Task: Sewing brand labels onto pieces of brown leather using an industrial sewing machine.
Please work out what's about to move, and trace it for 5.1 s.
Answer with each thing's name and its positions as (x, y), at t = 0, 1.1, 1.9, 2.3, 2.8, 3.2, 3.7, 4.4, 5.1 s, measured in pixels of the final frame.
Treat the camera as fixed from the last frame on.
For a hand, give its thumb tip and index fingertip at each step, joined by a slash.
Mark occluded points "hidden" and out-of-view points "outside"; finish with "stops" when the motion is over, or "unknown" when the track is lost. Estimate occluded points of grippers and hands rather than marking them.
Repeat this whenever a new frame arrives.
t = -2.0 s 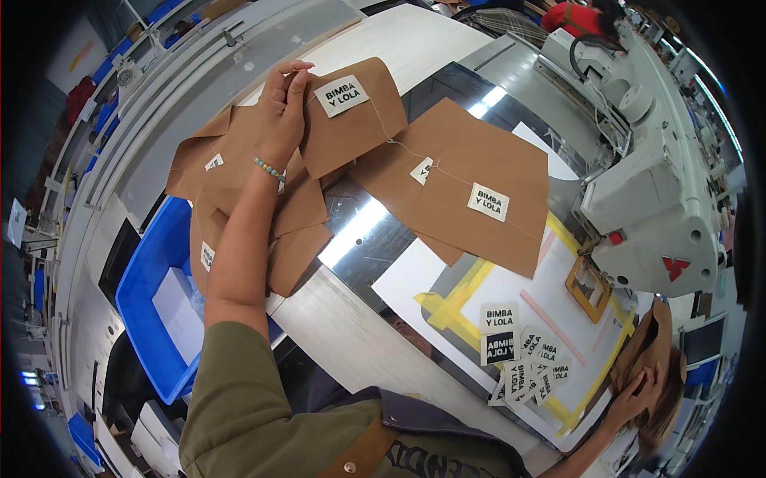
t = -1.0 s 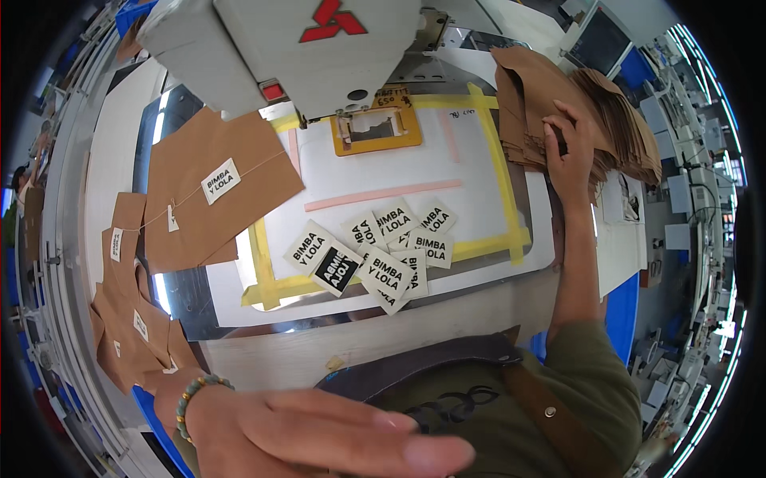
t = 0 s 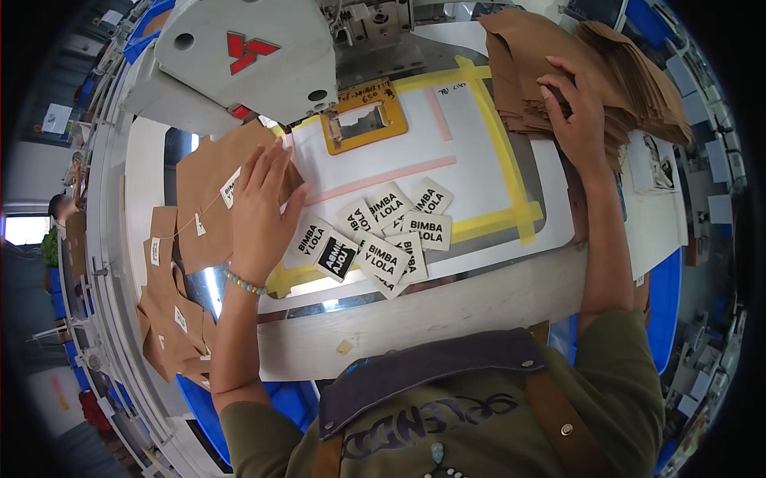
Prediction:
left hand: (301, 189)/(292, 152) (337, 155)/(288, 146) (330, 151)/(273, 145) (332, 149)/(271, 141) (294, 141)/(241, 126) (286, 144)/(259, 122) (164, 139)/(174, 112) (187, 150)/(192, 133) (260, 113)/(259, 112)
right hand: (546, 90)/(544, 79) (548, 91)/(544, 79) (545, 92)/(542, 82) (541, 89)/(537, 78) (539, 91)/(534, 78) (539, 90)/(534, 78) (540, 94)/(536, 81) (540, 96)/(533, 82) (433, 45)/(430, 20)

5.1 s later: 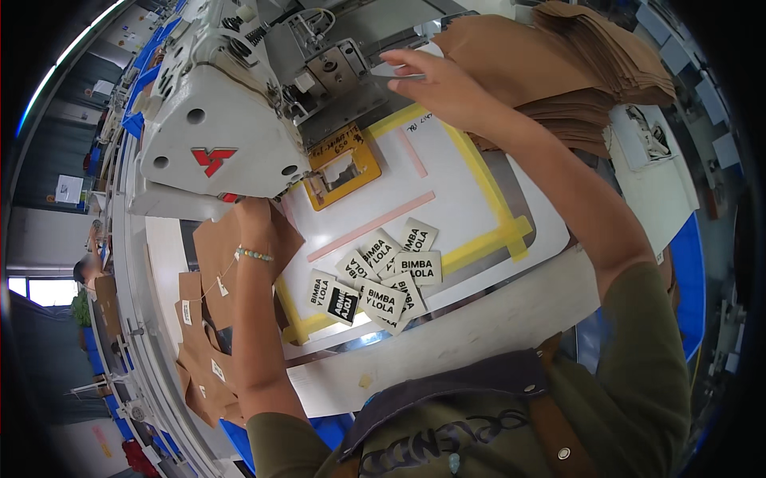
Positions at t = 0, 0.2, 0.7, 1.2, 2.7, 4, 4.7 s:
brown leather piece: (509, 60) (509, 60) (509, 60) (509, 60) (504, 46) (337, 190) (344, 196)
left hand: (257, 176)/(257, 174) (267, 141)/(268, 140) (262, 95)/(268, 96) (222, 171)/(233, 164) (383, 230)/(390, 196) (319, 262)/(323, 231) (309, 264)/(311, 234)
right hand: (392, 83)/(384, 57) (358, 82)/(355, 68) (372, 89)/(361, 80) (393, 89)/(388, 75) (489, 73)/(481, 64) (438, 221)/(416, 179) (444, 219)/(414, 181)

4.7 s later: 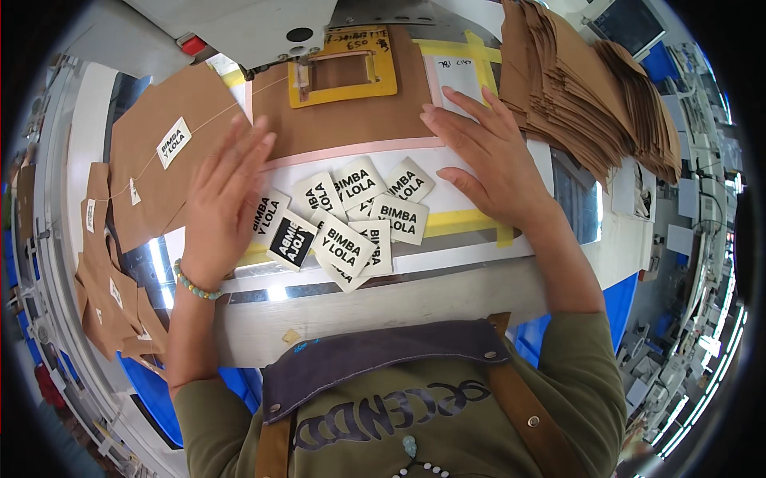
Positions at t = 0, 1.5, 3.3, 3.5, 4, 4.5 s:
white BIMBA Y LOLA label: (357, 183) (357, 183) (342, 147) (343, 90) (339, 80) (338, 78)
left hand: (254, 175)/(271, 136) (253, 180)/(264, 151) (317, 133)/(332, 122) (282, 103)/(298, 88) (321, 138)/(322, 90) (310, 127)/(314, 88)
right hand: (437, 174)/(423, 119) (445, 161)/(436, 132) (383, 172)/(375, 159) (384, 109)/(382, 107) (381, 97)/(377, 92) (396, 100)/(373, 81)

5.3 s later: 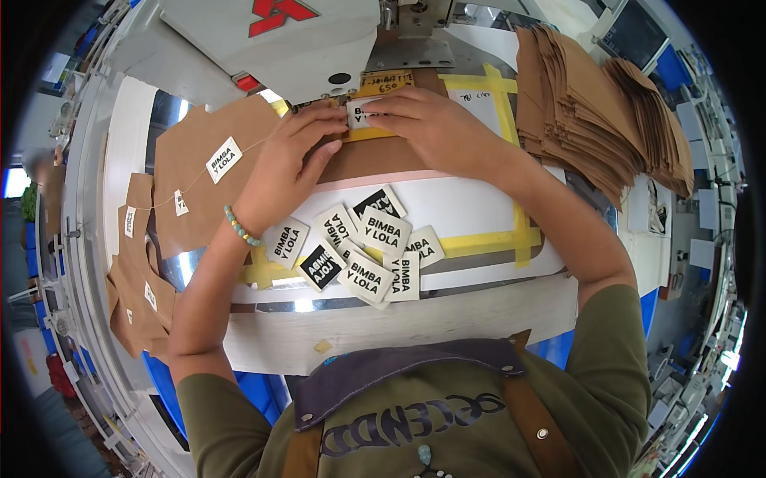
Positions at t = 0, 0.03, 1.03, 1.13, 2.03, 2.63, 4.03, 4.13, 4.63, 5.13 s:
white BIMBA Y LOLA label: (369, 112) (369, 112) (365, 114) (363, 114) (369, 93) (336, 115) hidden hidden (332, 103) (366, 107)
left hand: (334, 149)/(341, 126) (332, 149)/(339, 126) (320, 155)/(327, 126) (319, 154)/(326, 125) (303, 153)/(314, 117) (327, 148)/(343, 119) (323, 129)/(342, 109) (320, 125)/(337, 108) (280, 146)/(272, 115) (307, 154)/(303, 121)
right hand: (405, 132)/(374, 120) (404, 132)/(372, 120) (402, 133)/(362, 123) (402, 130)/(362, 121) (473, 87)/(445, 66) (476, 81)/(460, 72) (471, 85)/(461, 78) (470, 85)/(459, 77) (434, 120)/(416, 102) (434, 161)/(435, 146)

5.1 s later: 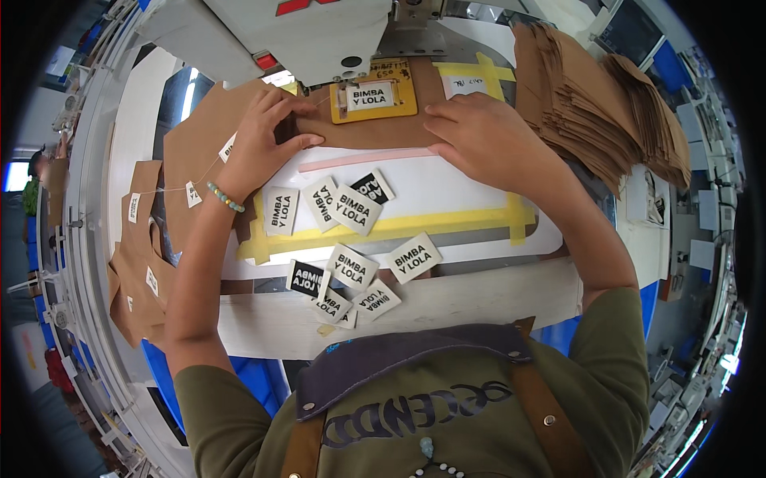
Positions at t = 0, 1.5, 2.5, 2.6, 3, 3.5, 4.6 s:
brown leather piece: (369, 114) (249, 151) (249, 151) (249, 151) (249, 151) (222, 145) (208, 153)
brown leather piece: hidden hidden hidden hidden (574, 95) (574, 95) (572, 66)
white BIMBA Y LOLA label: (369, 96) (244, 150) (244, 150) (244, 150) (244, 150) (220, 146) (206, 153)
white BIMBA Y LOLA label: (376, 300) (376, 300) (395, 308) (390, 301) (404, 270) (349, 261) (349, 261)
left hand: (312, 141)/(309, 108) (360, 295)/(350, 224) (357, 326)/(378, 307) (357, 328)/(370, 312) (358, 302)/(369, 283) (221, 170)/(205, 138) (364, 245)/(366, 180)
right hand: (434, 146)/(435, 132) (424, 265)/(383, 222) (419, 239)/(387, 193) (417, 230)/(385, 187) (416, 215)/(389, 175) (416, 219)/(393, 186) (572, 66)/(566, 57)

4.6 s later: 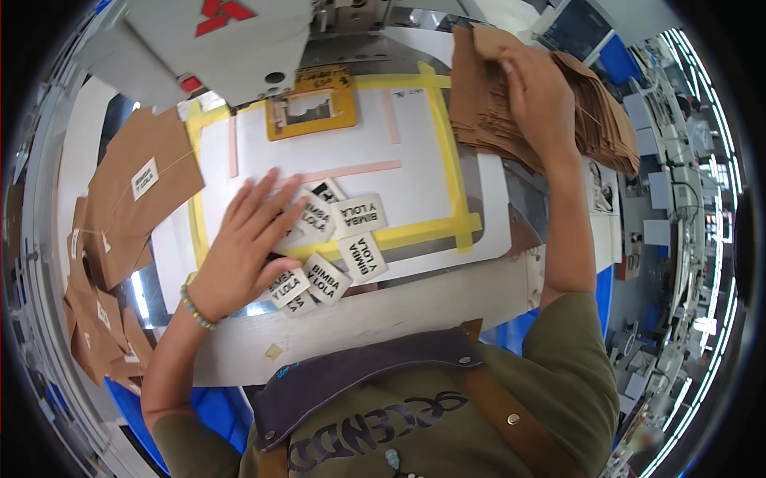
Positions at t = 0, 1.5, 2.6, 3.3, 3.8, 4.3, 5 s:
brown leather piece: (509, 66) (300, 137) stops
white BIMBA Y LOLA label: (360, 213) (360, 213) (360, 213) (360, 213) (366, 227) (319, 200) (287, 154)
left hand: (302, 265)/(299, 198) (263, 223)/(263, 178) (244, 224)/(242, 171) (240, 224)/(245, 176) (238, 222)/(242, 182) (308, 200)/(315, 187) (294, 160)/(306, 171)
right hand: (509, 65)/(503, 57) (405, 190)/(382, 133) (406, 170)/(403, 115) (392, 191)/(377, 150) (379, 216)/(372, 201) (340, 186)/(334, 171) (327, 200)/(319, 174)

